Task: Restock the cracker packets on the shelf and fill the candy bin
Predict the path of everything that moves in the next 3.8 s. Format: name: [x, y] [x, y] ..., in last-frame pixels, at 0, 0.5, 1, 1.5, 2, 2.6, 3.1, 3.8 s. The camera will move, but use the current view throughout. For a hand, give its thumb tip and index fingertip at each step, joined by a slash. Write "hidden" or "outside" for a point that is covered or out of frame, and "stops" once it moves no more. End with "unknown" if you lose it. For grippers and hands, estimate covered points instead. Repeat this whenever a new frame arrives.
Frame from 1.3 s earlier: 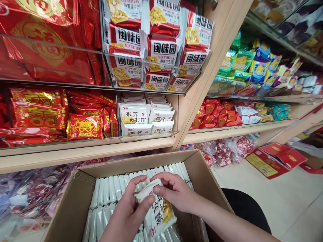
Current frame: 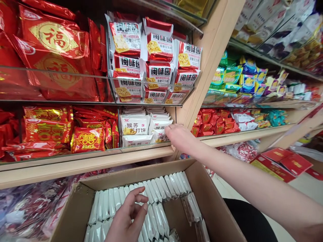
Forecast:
white soda cracker packet: [188, 208] [183, 209] [177, 211] [172, 212] [153, 200] [152, 203] [149, 199] [146, 114]
left hand: [146, 202]/[144, 191] [142, 200]/[140, 189] [143, 200]/[141, 191] [149, 205]/[147, 192] [152, 203]/[148, 189] [146, 204]/[146, 186] [142, 197]/[142, 195] [130, 193]/[132, 191]
right hand: [173, 133]/[168, 134] [171, 217]/[171, 213] unknown

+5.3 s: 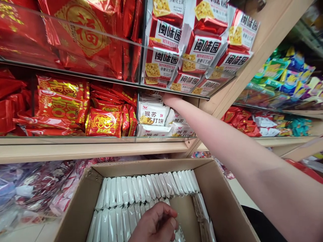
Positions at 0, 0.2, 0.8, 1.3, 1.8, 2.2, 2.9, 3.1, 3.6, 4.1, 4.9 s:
white soda cracker packet: [157, 94] [152, 93] [150, 94] [148, 95] [148, 94] hidden hidden hidden hidden hidden hidden
white soda cracker packet: [200, 207] [200, 207] [200, 207] [200, 207] [200, 207] [200, 207] [199, 203] [185, 203] [173, 201] [168, 209] [171, 214]

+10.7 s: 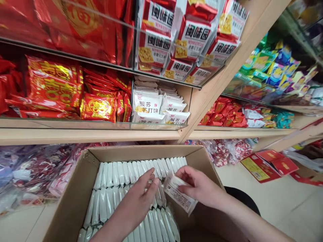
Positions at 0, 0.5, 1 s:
white soda cracker packet: [180, 193] [162, 186] [156, 172]
left hand: [159, 182]/[157, 173] [149, 167]/[153, 171] [155, 170]/[142, 151]
right hand: [182, 191]/[178, 184] [167, 183]/[164, 181] [173, 184]/[165, 172]

